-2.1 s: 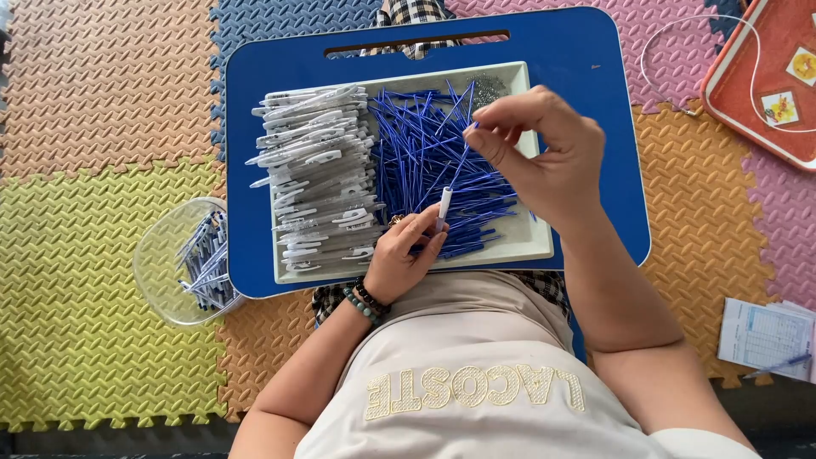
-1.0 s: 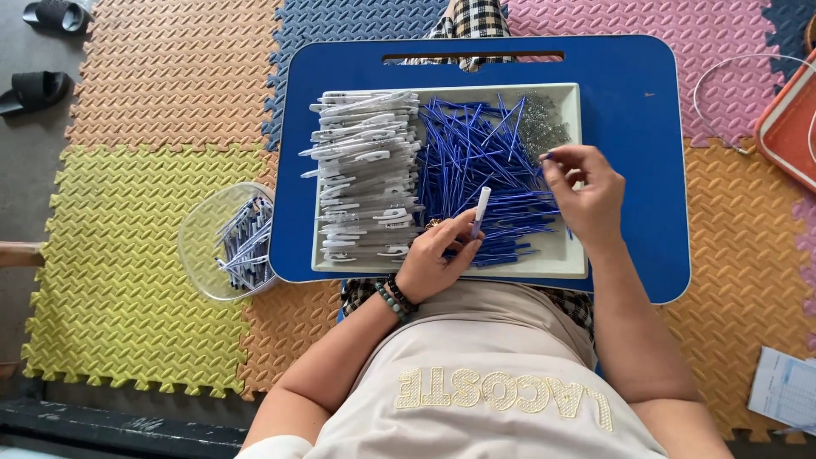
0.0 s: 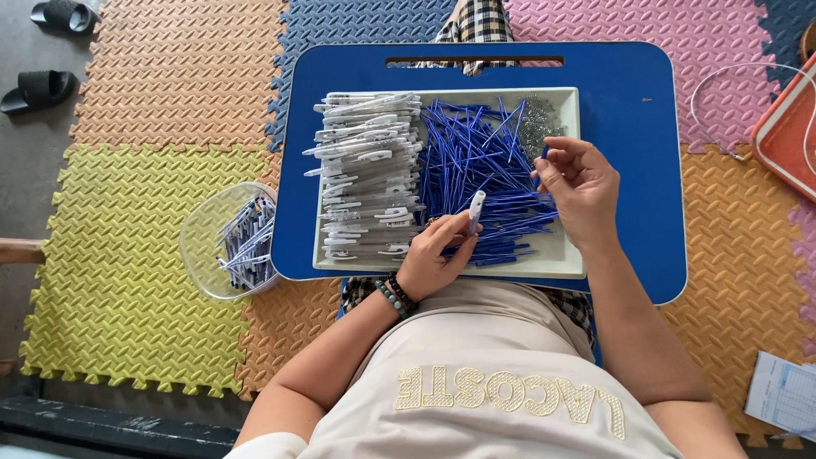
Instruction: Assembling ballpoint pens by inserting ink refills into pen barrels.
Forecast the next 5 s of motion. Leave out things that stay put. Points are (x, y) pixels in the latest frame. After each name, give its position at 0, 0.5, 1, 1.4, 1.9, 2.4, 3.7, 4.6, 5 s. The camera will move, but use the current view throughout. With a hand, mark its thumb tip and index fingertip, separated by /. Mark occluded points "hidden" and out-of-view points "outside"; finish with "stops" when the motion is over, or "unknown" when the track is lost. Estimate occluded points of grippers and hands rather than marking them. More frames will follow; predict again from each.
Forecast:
blue pen plunger: (541, 163) (512, 165) (513, 170) (512, 171) (512, 177) (513, 180) (511, 183) stops
right hand: (541, 162)/(550, 142) (517, 166)/(526, 133) (517, 167)/(529, 138) (512, 173)/(526, 150) (522, 164)/(524, 156) (524, 161)/(532, 159) (514, 177)/(514, 181) (512, 181)/(516, 190) (518, 181)/(512, 187)

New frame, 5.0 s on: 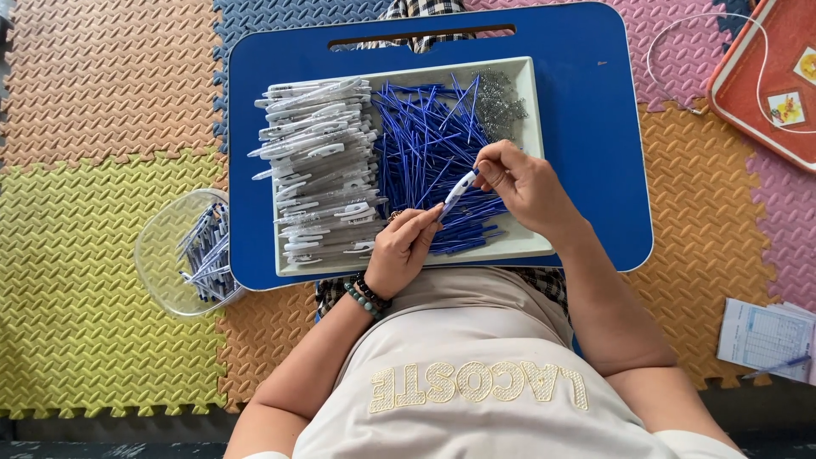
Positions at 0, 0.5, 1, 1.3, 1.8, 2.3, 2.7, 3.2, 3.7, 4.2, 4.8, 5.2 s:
white pen barrel: (450, 201) (451, 204) (444, 191) (427, 178) (165, 213) hidden hidden hidden hidden hidden hidden hidden
white pen barrel: hidden hidden hidden hidden hidden hidden (305, 157) (304, 157) (428, 200) (442, 204) (432, 208) (407, 196)
small metal spring: hidden hidden hidden hidden hidden hidden hidden (508, 133) (482, 138) (455, 171) hidden hidden
left hand: (432, 224)/(443, 205) (435, 226)/(444, 210) (431, 214)/(437, 191) (423, 196)/(423, 165) (190, 232)/(167, 216) (215, 185)/(205, 168) (312, 156)/(307, 148) (306, 159)/(308, 149) (434, 203)/(432, 183) (442, 220)/(442, 200) (433, 222)/(435, 200) (413, 212)/(404, 178)
right hand: (479, 162)/(473, 168) (481, 163)/(488, 184) (514, 136)/(508, 145) (512, 147)/(508, 152) (534, 142)/(537, 150) (505, 144)/(505, 138) (512, 141)/(514, 142) (507, 147)/(509, 130) (491, 145)/(488, 137) (468, 166)/(463, 168) (449, 170)/(439, 164) (428, 178)/(429, 178)

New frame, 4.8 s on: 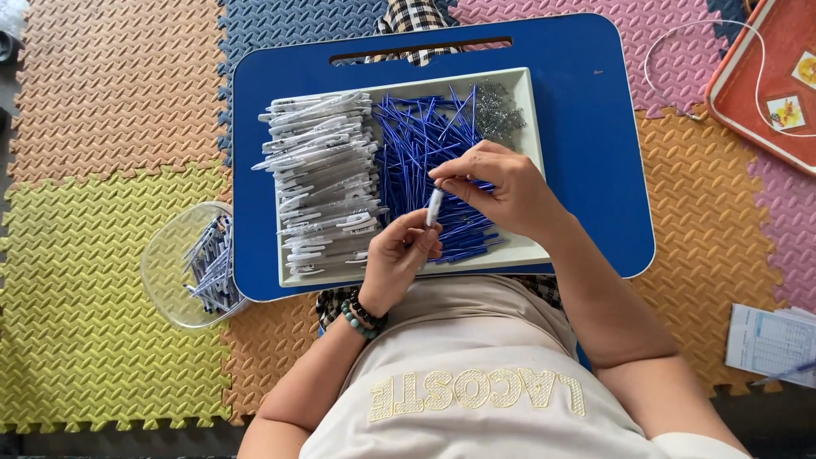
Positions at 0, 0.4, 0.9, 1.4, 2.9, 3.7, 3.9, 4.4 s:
white pen barrel: (431, 219) (406, 208) (437, 219) stops
blue ink refill: hidden hidden (476, 140) (457, 154) hidden hidden hidden hidden
left hand: (432, 233)/(434, 212) (412, 224)/(402, 191) (439, 240)/(437, 208) (437, 238)/(436, 204) (432, 234)/(430, 201) (435, 239)/(436, 207) stops
right hand: (445, 183)/(435, 177) (426, 190)/(427, 190) (469, 155)/(514, 90) (458, 168)/(482, 108) (465, 176)/(463, 175) (459, 163)/(455, 153) (457, 167)/(458, 154) (455, 168)/(455, 165)

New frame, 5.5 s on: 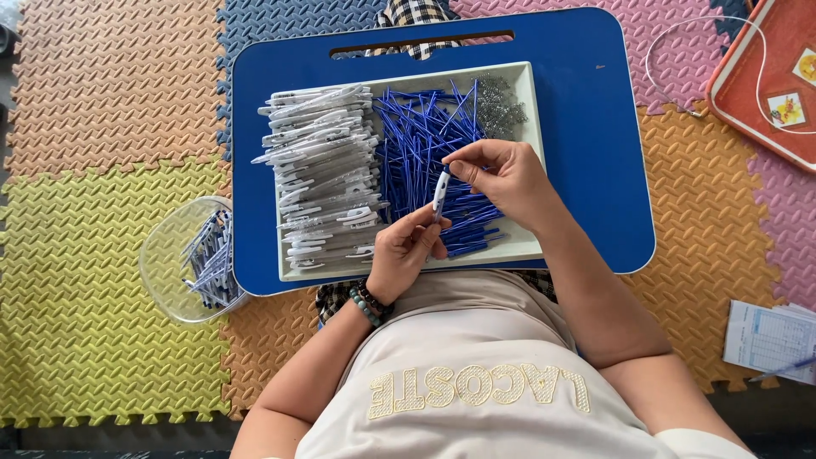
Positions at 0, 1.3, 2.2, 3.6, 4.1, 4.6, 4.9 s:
white pen barrel: (437, 204) (300, 188) hidden hidden hidden hidden hidden
blue pen plunger: (446, 168) (284, 143) hidden hidden hidden hidden hidden
white pen barrel: hidden hidden hidden (438, 206) (440, 208) (420, 202) (423, 200)
left hand: (434, 229)/(436, 202) (295, 197)/(299, 176) (299, 204)/(303, 197) (440, 218)/(443, 194) (439, 220)/(444, 195) (425, 212)/(428, 190) (427, 211)/(429, 189)
right hand: (451, 168)/(450, 164) (508, 151)/(508, 151) (505, 145)/(506, 146) (449, 175)/(451, 167) (446, 196)/(441, 190) (472, 181)/(474, 180) (482, 180)/(485, 179)

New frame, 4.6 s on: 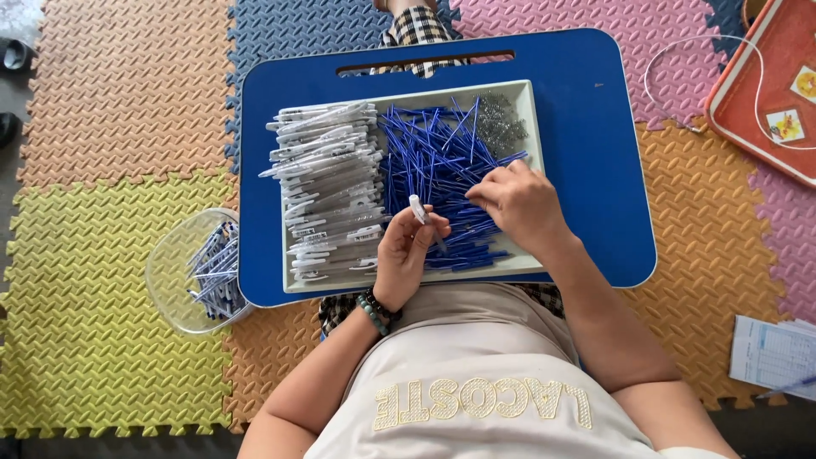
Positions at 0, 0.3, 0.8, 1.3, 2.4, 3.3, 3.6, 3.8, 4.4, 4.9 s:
white pen barrel: (422, 217) (425, 215) (434, 219) (448, 225) (432, 212) (435, 215) (440, 221) (441, 220) (435, 220) (434, 222)
blue ink refill: hidden hidden (458, 179) (465, 195) hidden hidden hidden hidden hidden hidden
left hand: (426, 226)/(430, 205) (428, 226)/(430, 204) (433, 232)/(436, 206) (444, 241)/(448, 216) (427, 228)/(429, 203) (428, 230)/(435, 207) stops
right hand: (473, 196)/(475, 195) (483, 195)/(486, 194) (471, 174)/(471, 172) (484, 166)/(477, 176) (467, 209)/(472, 195) (473, 191)/(463, 183) (467, 174)/(469, 149) (460, 167)/(459, 152) (448, 173)/(447, 167) (448, 183)/(447, 180)

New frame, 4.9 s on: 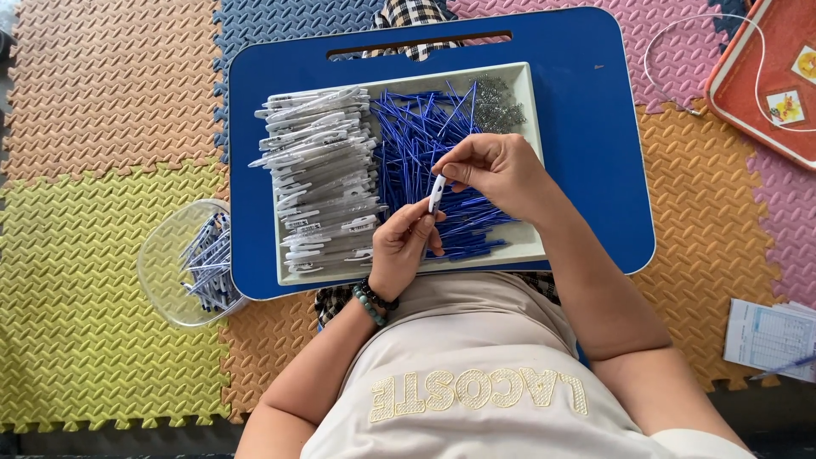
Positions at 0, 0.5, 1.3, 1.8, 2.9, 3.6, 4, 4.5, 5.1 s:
white pen barrel: (431, 208) (424, 193) (444, 205) (437, 203) (440, 209) stops
left hand: (428, 219)/(432, 194) (417, 195)/(431, 171) (436, 203)/(457, 189) (431, 202)/(454, 187) (432, 205)/(457, 186) (436, 209)/(460, 190) stops
right hand: (444, 167)/(443, 164) (474, 140)/(472, 132) (457, 172)/(450, 179) (508, 143)/(478, 137) (472, 155)/(453, 156) (459, 161)/(460, 163) stops

